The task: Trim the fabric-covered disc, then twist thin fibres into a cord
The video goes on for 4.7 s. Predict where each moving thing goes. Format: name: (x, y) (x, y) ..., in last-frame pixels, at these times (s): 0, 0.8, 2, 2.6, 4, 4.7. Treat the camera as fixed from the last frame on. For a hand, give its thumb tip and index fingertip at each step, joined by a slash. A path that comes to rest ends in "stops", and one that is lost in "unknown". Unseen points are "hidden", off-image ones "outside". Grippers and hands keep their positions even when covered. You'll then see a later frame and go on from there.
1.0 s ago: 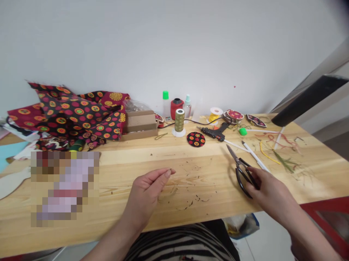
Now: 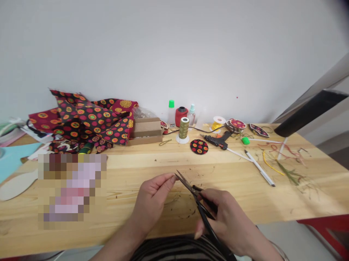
black-handled scissors: (200, 200) (198, 199) (203, 241) (243, 178) stops
bunch of thin gold threads: (176, 177) (176, 178) (171, 174) (170, 174) (178, 184) (175, 186)
left hand: (177, 179)/(182, 173) (178, 182)/(182, 174) (170, 173)/(172, 173) (168, 173)/(170, 173) (178, 179)/(182, 183) (175, 176)/(177, 177)
right hand: (197, 224)/(204, 220) (195, 215)/(198, 218) outside (245, 181)/(250, 184) (186, 192)/(182, 192) (184, 200)/(179, 203)

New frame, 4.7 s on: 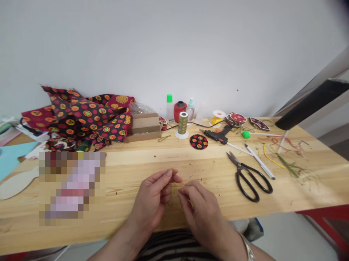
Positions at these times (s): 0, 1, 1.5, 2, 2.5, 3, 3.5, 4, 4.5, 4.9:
bunch of thin gold threads: (174, 181) (181, 181) (184, 178) (186, 179) (183, 176) (182, 177) (181, 178) (182, 178) stops
left hand: (174, 172)/(176, 173) (184, 181)/(184, 195) (183, 178)/(190, 181) (185, 181)/(189, 188) (183, 179)/(186, 186) (182, 177)/(185, 184) (183, 177)/(186, 187) (184, 179)/(186, 190) (184, 180)/(185, 193) (185, 180)/(184, 194)
right hand: (183, 195)/(179, 198) (184, 180)/(182, 179) (189, 173)/(190, 179) (189, 169)/(191, 175) (193, 165)/(191, 169) (188, 178)/(187, 179) (184, 182)/(182, 178) (185, 179)/(185, 182) (189, 172)/(189, 177) (190, 170)/(188, 173)

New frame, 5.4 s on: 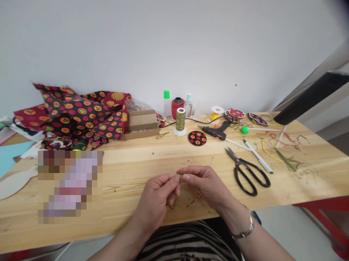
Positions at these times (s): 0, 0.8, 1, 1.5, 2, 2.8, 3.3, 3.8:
bunch of thin gold threads: (181, 175) (181, 175) (182, 176) (180, 179) (174, 175) (169, 172) (168, 162) (170, 155)
left hand: (181, 176)/(179, 193) (182, 177)/(185, 188) (185, 178)/(186, 190) (183, 183)/(189, 180) (175, 175)/(176, 173) (169, 168)/(168, 169) (149, 158)/(147, 155) (146, 160)/(143, 156)
right hand: (181, 177)/(178, 173) (182, 173)/(186, 178) (183, 173)/(187, 178) (180, 176)/(183, 181) (179, 170)/(169, 163) (173, 177)/(170, 184) (188, 162)/(186, 168) (196, 149)/(196, 155)

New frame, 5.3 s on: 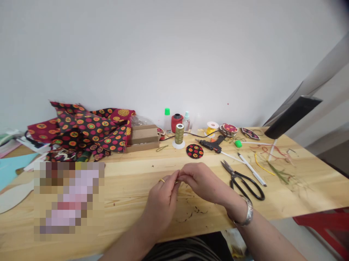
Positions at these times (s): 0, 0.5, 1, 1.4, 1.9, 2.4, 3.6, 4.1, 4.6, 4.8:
bunch of thin gold threads: (178, 181) (178, 184) (176, 191) (177, 190) (180, 189) (181, 191) (178, 195) (179, 195) (179, 195) (180, 193)
left hand: (177, 183)/(181, 172) (172, 185)/(182, 173) (178, 181)/(181, 182) (179, 180)/(181, 178) (181, 184)/(172, 165) (183, 187)/(175, 167) (186, 185)/(186, 182) (187, 187)/(185, 193) (187, 187)/(186, 192) (186, 188)/(186, 196)
right hand: (181, 175)/(180, 184) (182, 176)/(178, 185) (190, 167)/(186, 168) (200, 174)/(195, 174) (186, 185)/(176, 177) (183, 186)/(178, 192) (185, 184)/(183, 189) (183, 186)/(184, 191) (186, 183)/(183, 190) (187, 184)/(183, 190)

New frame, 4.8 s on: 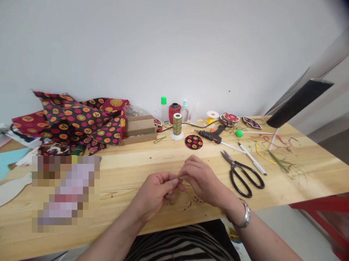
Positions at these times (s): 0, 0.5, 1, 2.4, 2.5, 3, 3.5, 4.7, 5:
black-handled scissors: (238, 169) (238, 169) (236, 169) (195, 194) (193, 191) (193, 188) (192, 187) (199, 186) (222, 169)
left hand: (183, 179)/(184, 187) (179, 177)/(180, 182) (176, 176)/(177, 178) (175, 174)/(177, 176) (176, 175)/(178, 178) (177, 175)/(179, 175) (176, 174)/(178, 175) (180, 175)/(183, 173) (175, 172)/(178, 172)
right hand: (185, 175)/(181, 181) (208, 160)/(204, 159) (240, 172)/(242, 170) (189, 207)/(202, 206) (186, 205)/(199, 202) (187, 197)/(197, 195) (186, 196)/(197, 193) (213, 186)/(199, 210) (220, 173)/(229, 179)

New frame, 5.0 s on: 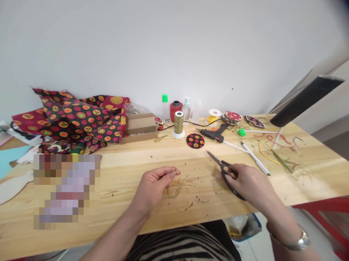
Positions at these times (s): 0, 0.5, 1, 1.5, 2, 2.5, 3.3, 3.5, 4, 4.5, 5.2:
black-handled scissors: (226, 170) (241, 174) stops
bunch of thin gold threads: (176, 183) (177, 183) (176, 182) (173, 181) (170, 183) (162, 184) (161, 181) (165, 182) (173, 183) (173, 182) (172, 178)
left hand: (177, 172)/(179, 172) (179, 173)/(181, 172) (176, 173)/(179, 173) (172, 174)/(175, 175) (168, 178)/(172, 181) (169, 179)/(173, 182) (160, 174)/(165, 172) (165, 174)/(170, 176) (175, 181)/(179, 183) (175, 183)/(181, 185) (174, 177)/(177, 179)
right hand: (222, 172)/(232, 179) (225, 163)/(221, 167) (189, 146)/(184, 152) (199, 114)/(195, 114) (187, 74)/(184, 74) outside (205, 192)/(214, 194) (201, 168)/(195, 170) (176, 171)/(173, 171) (174, 173)/(176, 181) (175, 177)/(174, 179)

